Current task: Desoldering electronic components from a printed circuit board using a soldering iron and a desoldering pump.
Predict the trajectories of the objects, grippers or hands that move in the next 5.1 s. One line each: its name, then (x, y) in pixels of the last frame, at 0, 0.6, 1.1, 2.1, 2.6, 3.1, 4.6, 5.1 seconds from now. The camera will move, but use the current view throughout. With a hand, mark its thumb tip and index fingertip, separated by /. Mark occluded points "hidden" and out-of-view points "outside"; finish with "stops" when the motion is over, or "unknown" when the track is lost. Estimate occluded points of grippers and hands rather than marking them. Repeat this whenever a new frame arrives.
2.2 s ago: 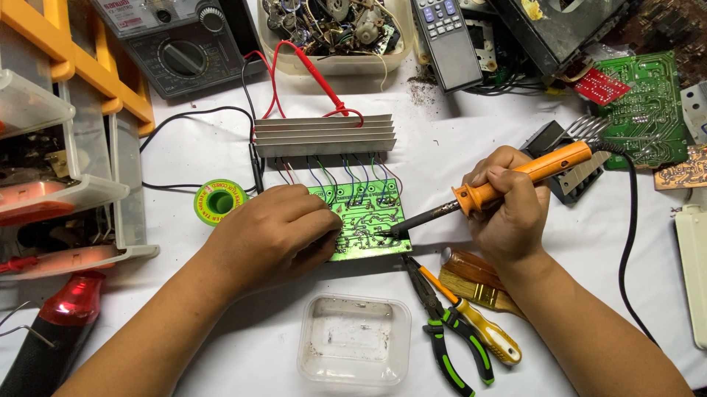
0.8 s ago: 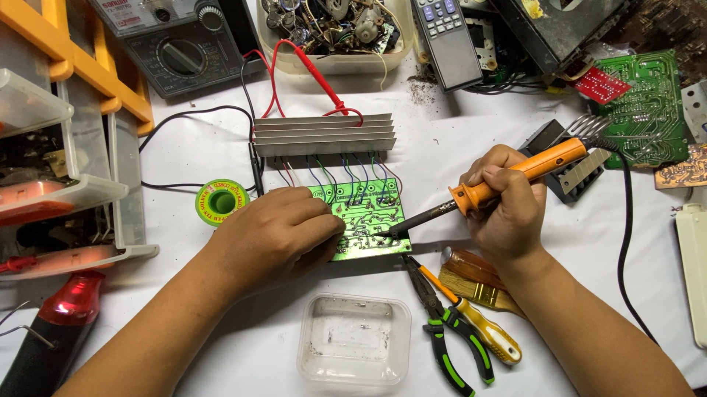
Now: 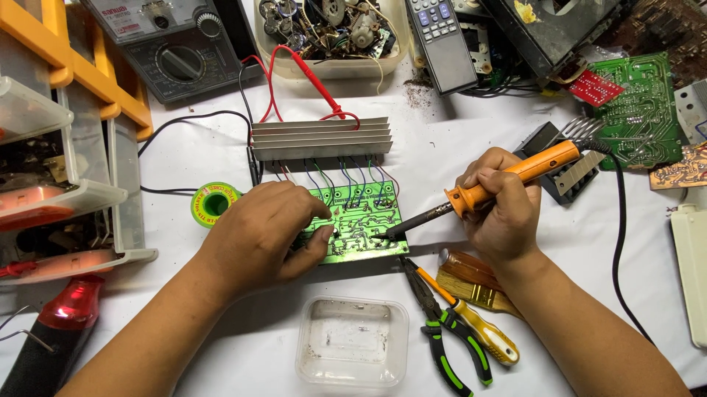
left hand: (327, 224)/(326, 217) (336, 234)/(326, 234) (337, 236)/(326, 236) (335, 222)/(330, 223) (333, 219)/(329, 216) (321, 211)/(321, 212) (327, 224)/(324, 221) (328, 226)/(324, 225)
right hand: (483, 174)/(476, 188) (484, 170)/(478, 188) (481, 171)/(477, 187) (481, 171)/(476, 186) (481, 170)/(475, 185) (489, 167)/(481, 182) (469, 175)/(460, 189) (473, 174)/(463, 188)

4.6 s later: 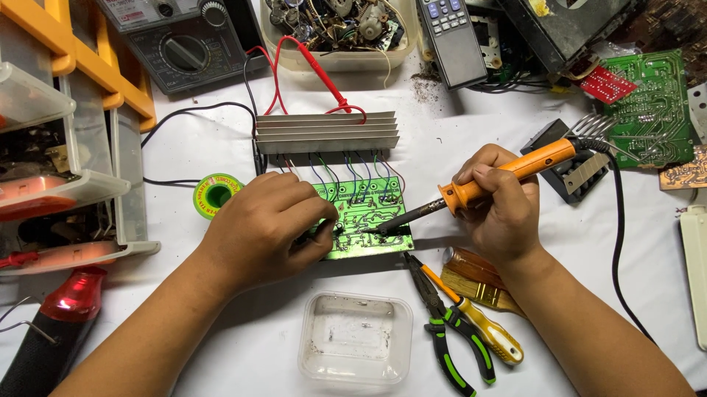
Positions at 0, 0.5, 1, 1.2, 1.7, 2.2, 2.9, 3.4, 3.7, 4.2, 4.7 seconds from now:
orange soldering iron: (485, 185) (486, 184) (487, 185) (486, 185) (486, 186) (486, 185) (493, 181) (496, 178) stops
left hand: (332, 219)/(328, 216) (333, 221)/(329, 220) (335, 224)/(330, 222) (335, 223)/(329, 223) (336, 226)/(330, 225) (327, 205)/(327, 203) (311, 192)/(317, 191) (311, 201)/(314, 203) stops
right hand: (478, 172)/(467, 186) (481, 171)/(470, 185) (480, 171)/(469, 186) (480, 170)/(470, 184) (481, 170)/(470, 185) (479, 170)/(471, 184) (488, 163)/(477, 178) (495, 160)/(483, 175) (501, 160)/(489, 175) stops

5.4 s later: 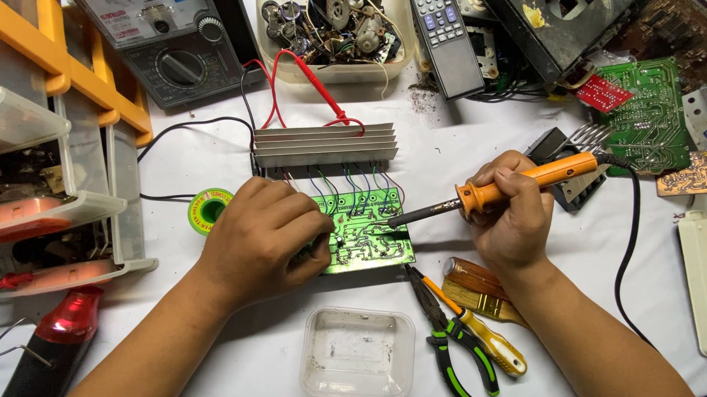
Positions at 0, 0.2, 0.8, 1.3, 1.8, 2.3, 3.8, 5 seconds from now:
orange soldering iron: (502, 190) (501, 189) (501, 190) (501, 190) (492, 204) (492, 204) (501, 197) (513, 187)
left hand: (326, 231)/(324, 230) (329, 232)/(325, 234) (322, 230)/(315, 237) (333, 234)/(319, 243) (312, 222)/(316, 222) (314, 220)/(316, 222) (311, 219)/(317, 221) (331, 230)/(323, 233)
right hand: (499, 171)/(491, 186) (499, 170)/(491, 187) (502, 173)/(489, 186) (502, 173)/(488, 187) (490, 191)/(477, 201) (489, 193)/(476, 203) (502, 180)/(488, 197) (516, 172)/(506, 185)

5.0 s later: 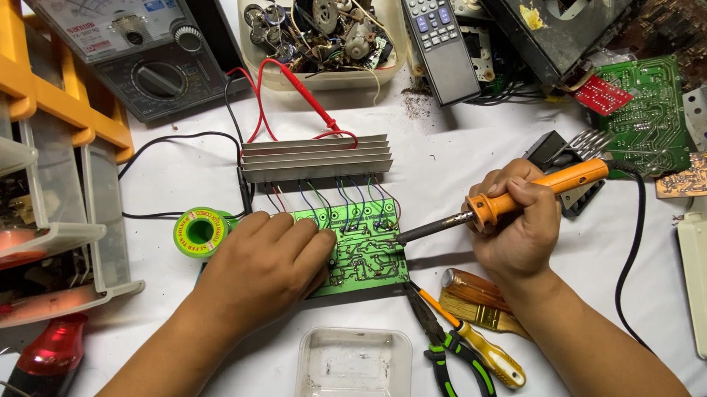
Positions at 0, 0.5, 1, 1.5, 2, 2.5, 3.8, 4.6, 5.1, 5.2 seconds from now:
orange soldering iron: (511, 201) (512, 201) (511, 201) (505, 200) (501, 201) (507, 213) (474, 228) stops
left hand: (323, 248)/(315, 251) (322, 257)/(313, 251) (318, 252)/(306, 252) (301, 225)/(293, 233) (290, 243)/(295, 251) (305, 252)/(304, 259) (327, 263)/(319, 253) (327, 259)/(317, 260) stops
right hand: (514, 185)/(503, 198) (515, 185)/(503, 199) (513, 187)/(500, 199) (506, 182)/(494, 196) (503, 185)/(490, 197) (509, 189)/(495, 205) (470, 213)/(457, 226) (462, 216)/(453, 227) stops

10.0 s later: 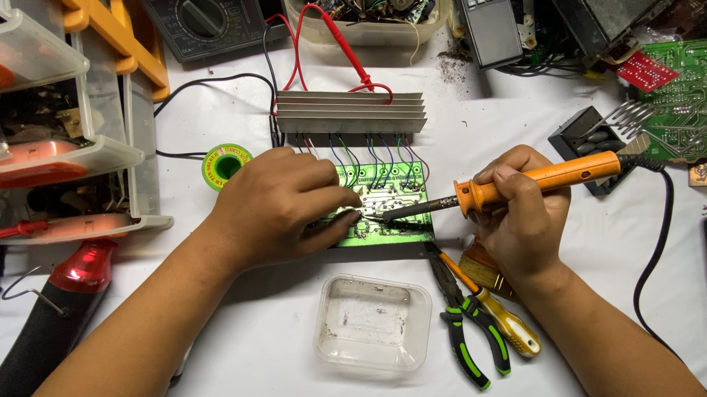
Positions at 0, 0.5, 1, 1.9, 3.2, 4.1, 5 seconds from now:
orange soldering iron: (506, 189) (506, 185) (508, 185) (502, 185) (500, 188) (515, 187) (505, 206)
blue and silver desoldering pump: hidden (196, 312) (197, 303) (320, 336) (353, 313) (200, 214) (291, 232)
left hand: (358, 208)/(348, 203) (261, 135)/(268, 109) (213, 310)/(190, 283) (327, 371)/(336, 310) (362, 376)/(349, 331) (131, 236)/(183, 197) (203, 229)/(265, 202)
right hand: (503, 173)/(491, 187) (502, 170)/(491, 186) (503, 173)/(495, 188) (493, 167)/(484, 187) (491, 171)/(481, 191) (514, 171)/(498, 185) (442, 247)/(480, 202)

